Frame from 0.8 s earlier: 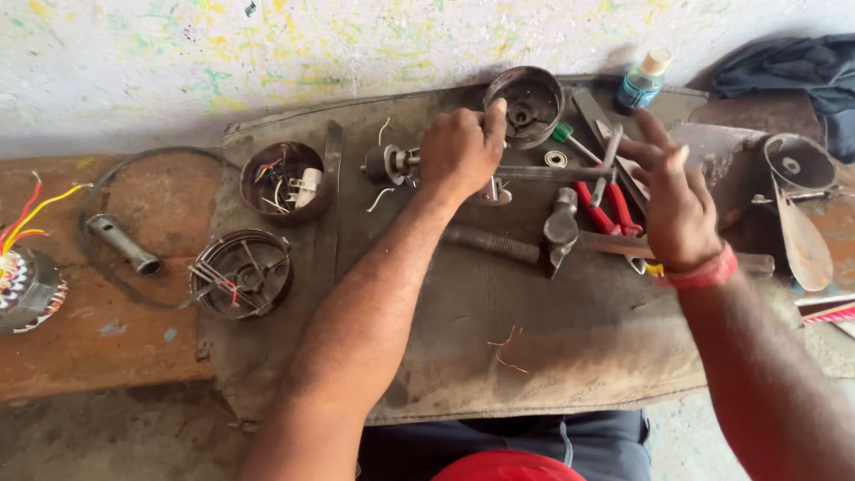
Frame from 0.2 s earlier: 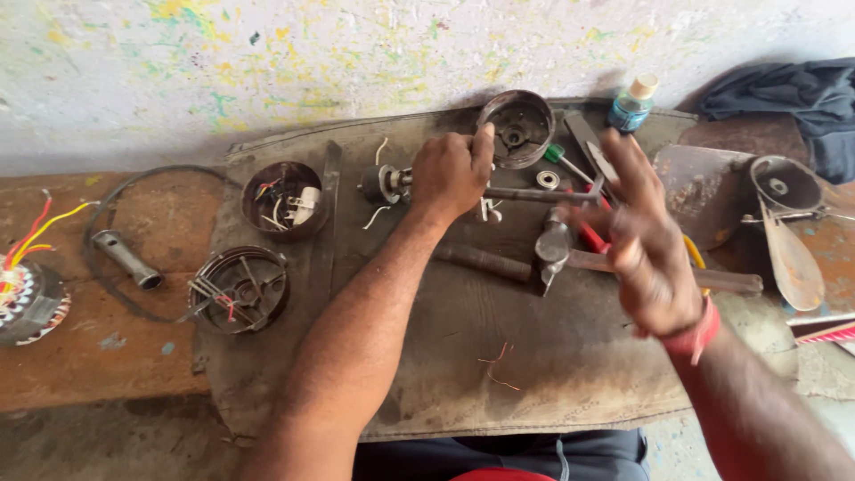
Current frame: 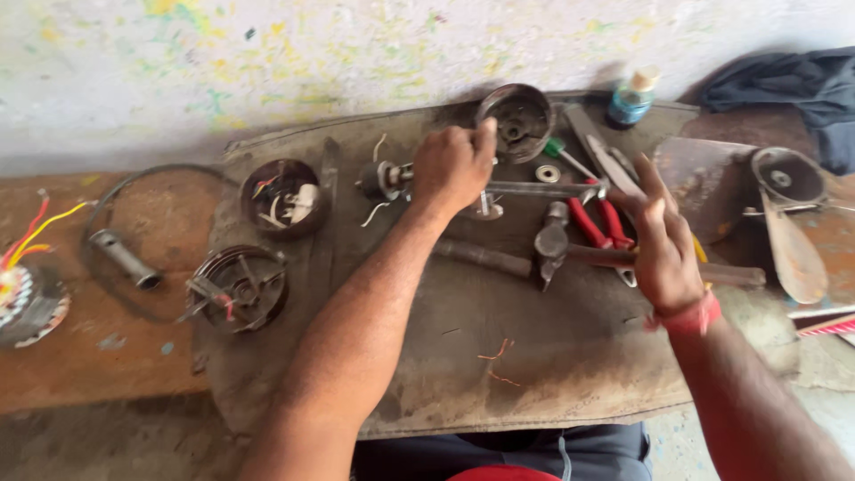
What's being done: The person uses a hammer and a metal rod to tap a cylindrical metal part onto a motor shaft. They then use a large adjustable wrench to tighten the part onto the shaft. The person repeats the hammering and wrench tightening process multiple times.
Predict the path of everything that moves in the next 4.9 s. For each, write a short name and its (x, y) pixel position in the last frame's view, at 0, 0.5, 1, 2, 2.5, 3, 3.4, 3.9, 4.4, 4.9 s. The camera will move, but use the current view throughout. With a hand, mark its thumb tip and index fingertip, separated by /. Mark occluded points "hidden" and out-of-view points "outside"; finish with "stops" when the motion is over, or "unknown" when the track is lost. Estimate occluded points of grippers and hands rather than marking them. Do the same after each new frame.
cylindrical motor rotor with steel shaft: (390, 179) (386, 178) (387, 180) (402, 193) (398, 190) (378, 163) (410, 202) stops
left hand: (490, 119)/(477, 157) (490, 119)/(477, 154) (485, 124)/(477, 165) (429, 181)/(415, 165) (408, 208)/(400, 172) (398, 178)/(383, 145) (418, 232)/(421, 180) (411, 234)/(414, 173) (417, 227)/(406, 156) (417, 228)/(414, 156)
right hand: (643, 192)/(616, 158) (659, 165)/(603, 148) (652, 177)/(598, 152) (473, 205)/(479, 169) (474, 213)/(478, 168) (481, 205)/(493, 164) (484, 174)/(498, 169) (484, 164)/(503, 166) (484, 169)/(504, 171) (487, 174)/(508, 174)

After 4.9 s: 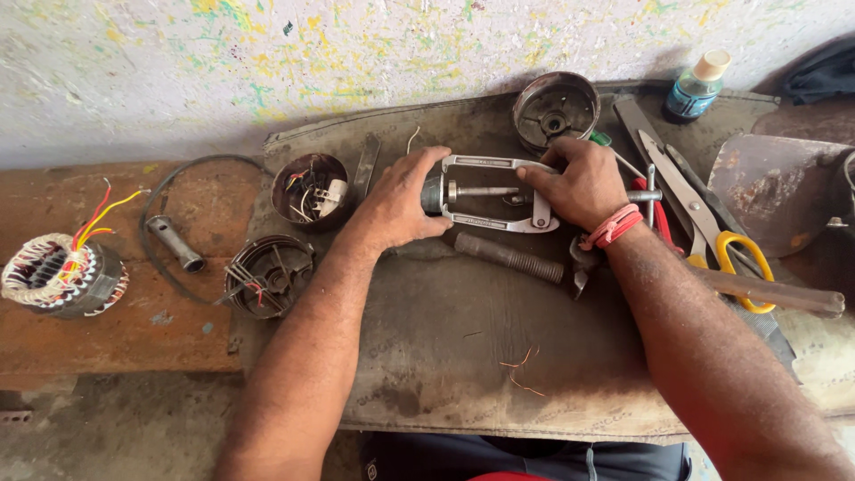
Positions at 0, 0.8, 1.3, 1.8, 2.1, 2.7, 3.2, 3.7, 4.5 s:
right hand: (523, 170)/(547, 169) (525, 169)/(548, 165) (529, 162)/(547, 159) (526, 167)/(545, 160) (523, 170)/(543, 161) (523, 170)/(542, 160) (525, 168)/(546, 159) (555, 187)/(556, 161) (591, 189)/(583, 175)

